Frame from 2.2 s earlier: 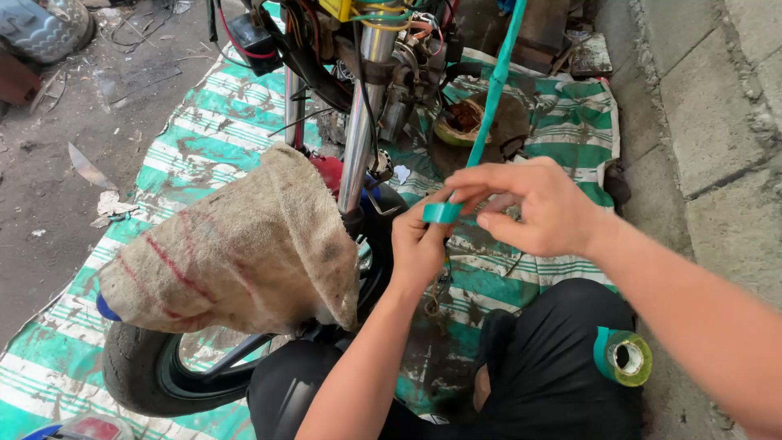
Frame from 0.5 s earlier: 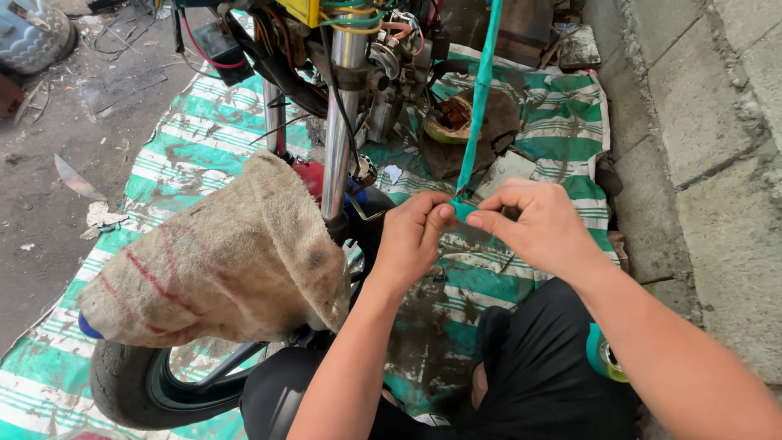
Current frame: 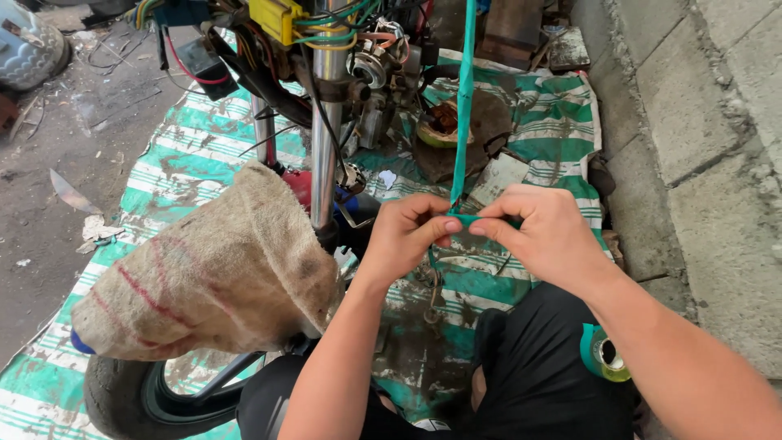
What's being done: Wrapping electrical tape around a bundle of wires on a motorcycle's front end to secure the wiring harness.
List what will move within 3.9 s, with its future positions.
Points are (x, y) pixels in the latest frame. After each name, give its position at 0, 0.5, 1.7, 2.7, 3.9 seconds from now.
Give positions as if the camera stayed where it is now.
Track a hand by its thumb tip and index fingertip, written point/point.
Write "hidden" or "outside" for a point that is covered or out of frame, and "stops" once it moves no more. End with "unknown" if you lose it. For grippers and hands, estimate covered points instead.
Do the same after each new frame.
green-taped wire bundle: (461, 159) (459, 158) (459, 156) (470, 104) (452, 113)
strip of green tape: (464, 221) (457, 214) (456, 210) hidden (391, 206)
left hand: (459, 222)/(453, 214) (445, 217)/(456, 190) (453, 211)/(470, 215) (458, 213)/(465, 233) (422, 205)/(428, 232)
right hand: (479, 217)/(474, 226) (472, 208)/(470, 214) (452, 200)/(449, 190) (421, 188)/(428, 195) (420, 200)/(387, 201)

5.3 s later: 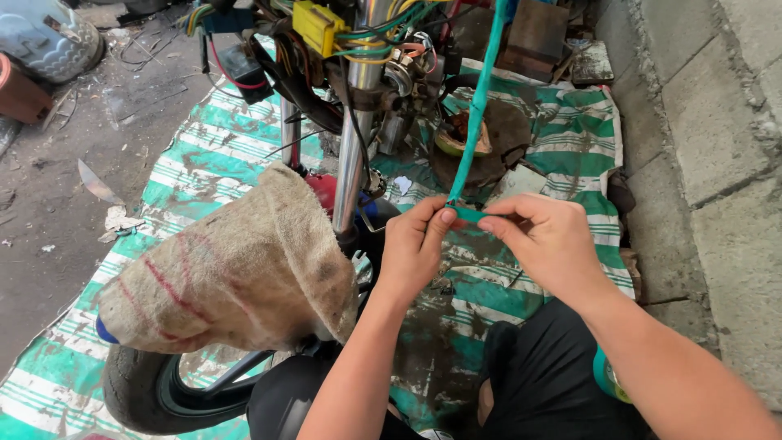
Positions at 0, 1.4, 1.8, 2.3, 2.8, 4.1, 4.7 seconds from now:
green-taped wire bundle: (468, 153) (468, 147) (462, 153) (458, 136) (447, 143) (469, 156) (463, 151)
strip of green tape: (468, 215) (450, 193) (436, 198) (421, 205) (421, 201) (458, 201) (453, 195)
left hand: (449, 208)/(462, 212) (453, 208)/(470, 204) (453, 213)/(452, 198) (438, 214)/(446, 211) (421, 208)/(422, 190) (452, 210)/(461, 193) (444, 197)/(456, 211)
right hand: (485, 218)/(484, 214) (444, 182)/(444, 178) (430, 164)/(453, 113) (442, 190)/(414, 149) (450, 206)/(403, 190) (477, 197)/(474, 196) (457, 187)/(456, 184)

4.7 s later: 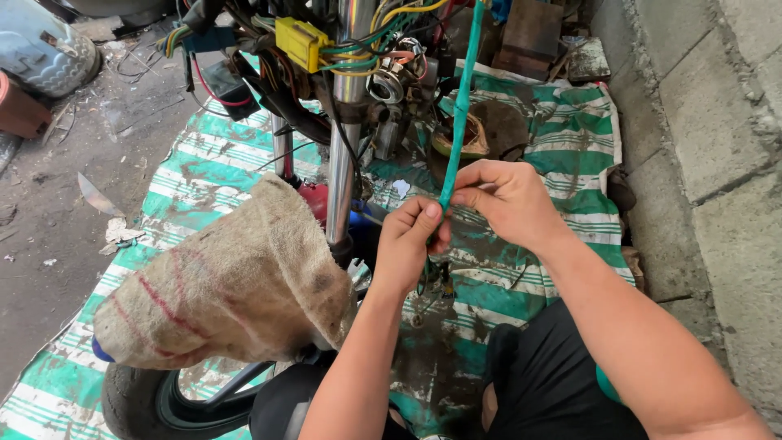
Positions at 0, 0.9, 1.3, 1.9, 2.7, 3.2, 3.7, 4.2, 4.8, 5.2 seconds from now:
green-taped wire bundle: (455, 154) (455, 148) (451, 148) (454, 157) (462, 155) (465, 155) (459, 160) (448, 131) (457, 142) (446, 146)
left hand: (437, 201)/(449, 215) (450, 209)/(461, 195) (446, 204)/(452, 193) (449, 203)/(466, 187) (463, 208)/(453, 194) (444, 192)/(465, 167) (453, 188)/(472, 192) (462, 148)/(488, 148) (495, 231)/(431, 127) (480, 313)/(475, 311)
right hand: (450, 191)/(448, 188) (438, 184)/(426, 157) (482, 200)/(479, 172) (445, 215)/(441, 213) (456, 213)/(454, 219) (457, 212)/(448, 205) (459, 222)/(447, 213) (436, 228)/(433, 226) (537, 291)/(554, 232) (562, 378)/(614, 301)

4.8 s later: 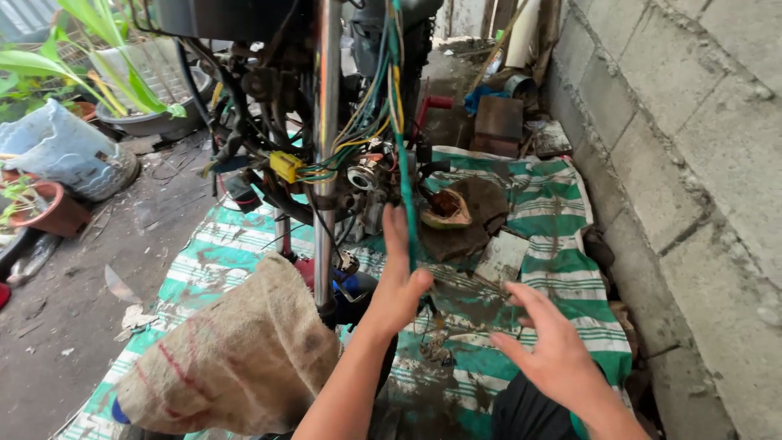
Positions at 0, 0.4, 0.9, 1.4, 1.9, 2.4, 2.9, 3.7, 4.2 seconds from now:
green-taped wire bundle: (411, 218) (403, 221) (403, 221) (403, 221) (410, 233) (416, 254) (415, 274) (413, 274) (412, 282)
left hand: (426, 275)/(392, 208) (456, 360)/(453, 359) (416, 327)/(435, 338) (468, 424)/(457, 402) (409, 328)/(377, 294) (364, 346)/(381, 327) (351, 357)/(351, 354) (355, 370)/(353, 348) (330, 380)/(330, 334)
right hand: (494, 331)/(505, 283) (543, 423)/(581, 345) (547, 431)/(582, 361) (479, 338)/(480, 302) (426, 301)/(409, 260) (479, 309)/(470, 302) (500, 332)/(482, 328) (496, 343)/(476, 334) (491, 349)/(472, 342)

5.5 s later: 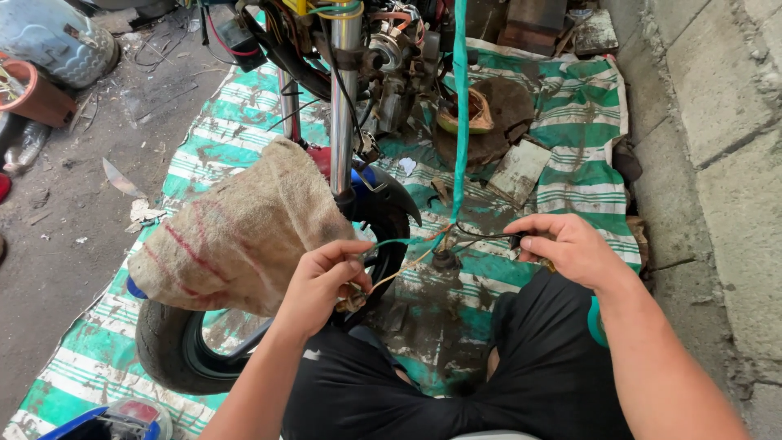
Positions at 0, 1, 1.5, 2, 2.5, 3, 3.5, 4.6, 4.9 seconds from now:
green-taped wire bundle: (462, 159) (440, 149) (442, 125) (453, 135) (448, 134) (447, 125) (433, 114) (441, 94) (441, 94)
roll of green electrical tape: (598, 321) (598, 321) (598, 321) (598, 321) (598, 321) (598, 318) (533, 211) (484, 189) (472, 198)
left hand: (356, 265)/(370, 248) (364, 267)/(356, 206) (400, 234)/(384, 207) (400, 236)/(395, 206) (351, 212)/(395, 204) (364, 215)/(400, 207) (383, 212)/(385, 207) (449, 241)/(446, 234) (441, 233)/(436, 212)
right hand: (525, 246)/(506, 235) (513, 259)/(497, 241) (328, 304)/(301, 311) (441, 392)/(427, 389) (570, 329)/(607, 275) (576, 340)/(612, 283) (516, 253)/(555, 180) (474, 242)/(492, 180) (460, 261)/(472, 184)

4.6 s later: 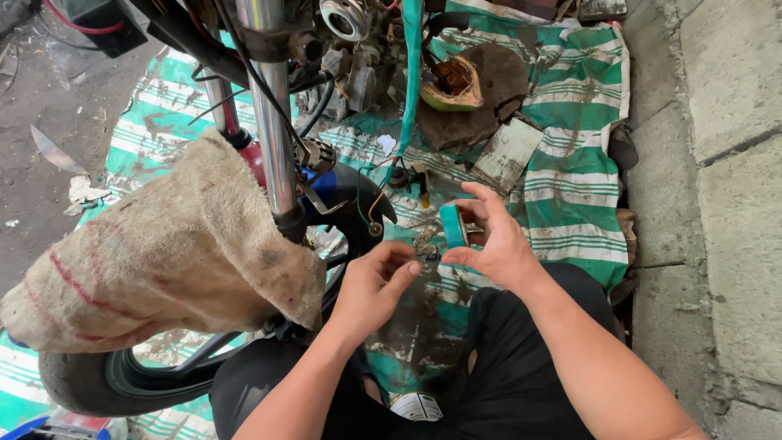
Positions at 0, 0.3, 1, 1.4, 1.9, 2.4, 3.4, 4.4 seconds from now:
roll of green electrical tape: (456, 226) (439, 245) (414, 265) (394, 274) (383, 317) (408, 350) hidden hidden
left hand: (417, 265)/(415, 254) (407, 260)/(403, 231) (396, 254)/(399, 253) (367, 243)/(377, 247) (379, 249)/(372, 261) (386, 178)/(371, 193) unknown
right hand: (447, 264)/(471, 186) (429, 288)/(448, 193) (408, 289)/(435, 280) (410, 297)/(417, 286) (407, 319)/(393, 302) (441, 286)/(433, 257) outside (532, 131)/(469, 37)

